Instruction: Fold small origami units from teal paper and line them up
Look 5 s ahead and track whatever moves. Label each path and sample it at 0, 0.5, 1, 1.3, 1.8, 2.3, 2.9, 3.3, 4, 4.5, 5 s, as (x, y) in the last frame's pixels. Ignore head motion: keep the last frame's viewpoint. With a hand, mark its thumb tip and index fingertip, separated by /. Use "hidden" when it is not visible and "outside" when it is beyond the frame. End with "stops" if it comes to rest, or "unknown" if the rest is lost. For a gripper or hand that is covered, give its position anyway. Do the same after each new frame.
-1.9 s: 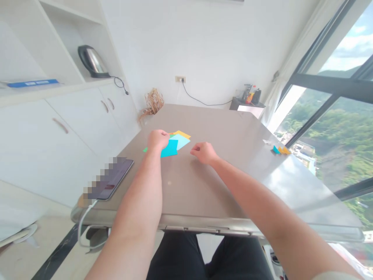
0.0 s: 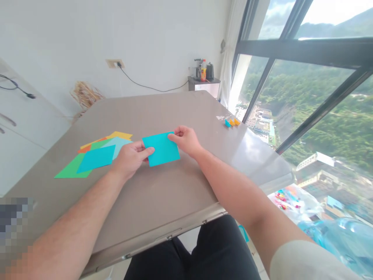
teal paper sheet: (161, 149) (157, 149) (148, 143) (148, 139) (151, 140) (154, 141) (153, 142) (152, 143) (153, 142) (152, 143) (160, 161)
left hand: (157, 148)/(155, 148) (154, 146)/(154, 145) (148, 145)/(145, 145) (149, 144)/(148, 146) (142, 136)/(152, 141) (151, 141)/(149, 140) (149, 141)/(148, 143) (148, 140)/(148, 143) (148, 140)/(148, 144) (146, 140)/(147, 144) (159, 151)/(158, 154)
right hand: (168, 136)/(173, 137) (164, 144)/(169, 147) (167, 150)/(162, 145) (163, 145)/(166, 145) (167, 137)/(174, 142) (167, 136)/(173, 141) (166, 138)/(173, 142) (166, 138)/(173, 142) (166, 137)/(173, 142) (166, 138)/(171, 139) (162, 154)/(166, 157)

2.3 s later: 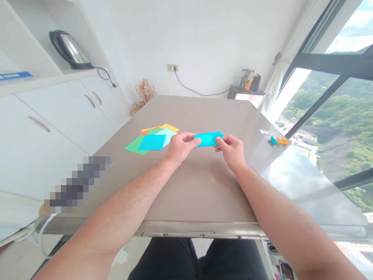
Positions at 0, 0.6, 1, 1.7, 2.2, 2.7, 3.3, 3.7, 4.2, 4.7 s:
teal paper sheet: (208, 139) (207, 140) (207, 141) (207, 140) (206, 141) (208, 159) (209, 149) (208, 149) (206, 152) (213, 146)
left hand: (202, 139)/(198, 137) (200, 138)/(196, 139) (200, 137)/(197, 139) (199, 137)/(197, 140) (198, 137)/(196, 140) (205, 149)/(203, 152) (204, 139)/(200, 143) (209, 142)/(205, 147) (211, 145)/(206, 151) (205, 139)/(203, 145)
right hand: (216, 138)/(218, 143) (215, 139)/(219, 145) (215, 139)/(218, 145) (215, 139)/(218, 145) (215, 139)/(217, 141) (207, 153)/(209, 157) (209, 142)/(212, 147) (209, 141)/(212, 146) (205, 144)/(208, 148) (215, 137)/(220, 145)

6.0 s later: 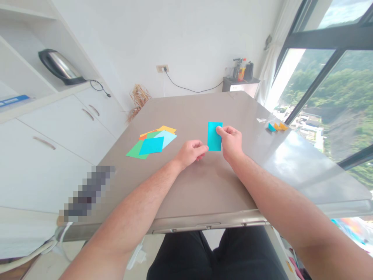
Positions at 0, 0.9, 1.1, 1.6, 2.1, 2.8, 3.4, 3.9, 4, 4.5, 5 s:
teal paper sheet: (214, 137) (201, 153) (203, 152) (197, 145) (199, 152) (202, 151) (198, 150) stops
left hand: (208, 150)/(206, 154) (199, 147)/(198, 150) (200, 147)/(198, 149) (192, 141)/(190, 143) (199, 146)/(197, 148) (199, 143)/(198, 143) (198, 144)/(198, 147) stops
right hand: (217, 127)/(223, 136) (202, 148)/(203, 150) (202, 148)/(205, 149) (211, 137)/(211, 139) (204, 147)/(206, 149) (209, 145)/(213, 147) (204, 145)/(199, 142) (204, 141)/(200, 145) (202, 145)/(201, 146) (203, 149)/(201, 146) (202, 149)/(201, 145)

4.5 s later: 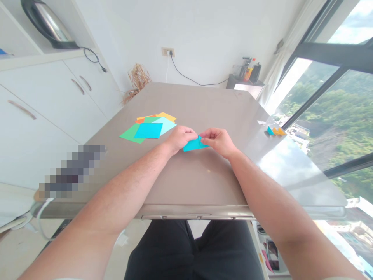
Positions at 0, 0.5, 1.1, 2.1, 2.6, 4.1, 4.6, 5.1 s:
teal paper sheet: (195, 144) (195, 144) (195, 145) (195, 145) (190, 140) (192, 150) (195, 146) (200, 138)
left hand: (198, 137)/(197, 140) (199, 137)/(197, 140) (200, 139)/(197, 139) (199, 140)/(197, 140) (192, 134)/(190, 134) (196, 142)/(194, 143) (198, 139)/(194, 140) (198, 137)/(196, 138)
right hand: (201, 141)/(200, 138) (201, 141)/(200, 138) (200, 141)/(200, 138) (201, 143)/(204, 145) (207, 139)/(208, 140) (202, 143)/(204, 145) (205, 138)/(206, 139) (202, 137)/(205, 140)

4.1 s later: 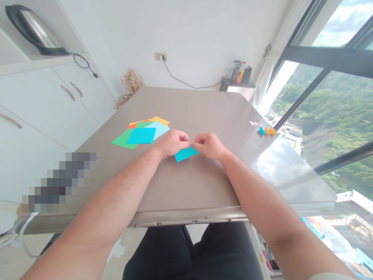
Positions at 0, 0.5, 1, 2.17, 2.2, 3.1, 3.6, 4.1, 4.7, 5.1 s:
teal paper sheet: (186, 153) (188, 149) (193, 141) (187, 136) (188, 136) (191, 135) stops
left hand: (190, 145)/(187, 146) (191, 142)/(188, 144) (192, 140)/(189, 141) (193, 141)/(191, 142) (193, 141)/(191, 142) (198, 142)/(197, 143) (196, 142)/(196, 143) (195, 143)/(196, 143) (195, 141)/(191, 143) (197, 140)/(194, 141)
right hand: (196, 146)/(198, 148) (199, 140)/(200, 142) (195, 140)/(199, 142) (192, 140)/(197, 140) (192, 140)/(197, 139) (195, 136)/(199, 127) (195, 136)/(199, 126) (195, 135)/(198, 123) (208, 126)/(213, 119) (197, 138)/(200, 140)

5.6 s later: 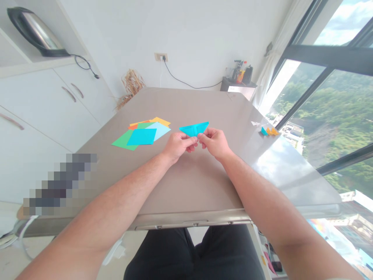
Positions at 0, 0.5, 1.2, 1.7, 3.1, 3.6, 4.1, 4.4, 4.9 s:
teal paper sheet: (195, 130) (193, 131) (193, 135) (193, 135) (197, 144) (196, 144) (196, 144) (194, 140) (195, 139)
left hand: (199, 138)/(196, 142) (193, 132)/(192, 134) (199, 137)/(195, 137) (200, 137)/(196, 137) (194, 144)/(194, 138) (194, 145)/(194, 140) (196, 145)/(195, 140) (193, 139)/(191, 136) (195, 138)/(193, 133)
right hand: (198, 136)/(203, 141) (194, 136)/(198, 142) (198, 136)/(195, 129) (199, 137)/(194, 133) (199, 144)/(198, 141) (199, 145)/(199, 141) (199, 145)/(199, 141) (198, 141)/(197, 137) (199, 139)/(199, 136)

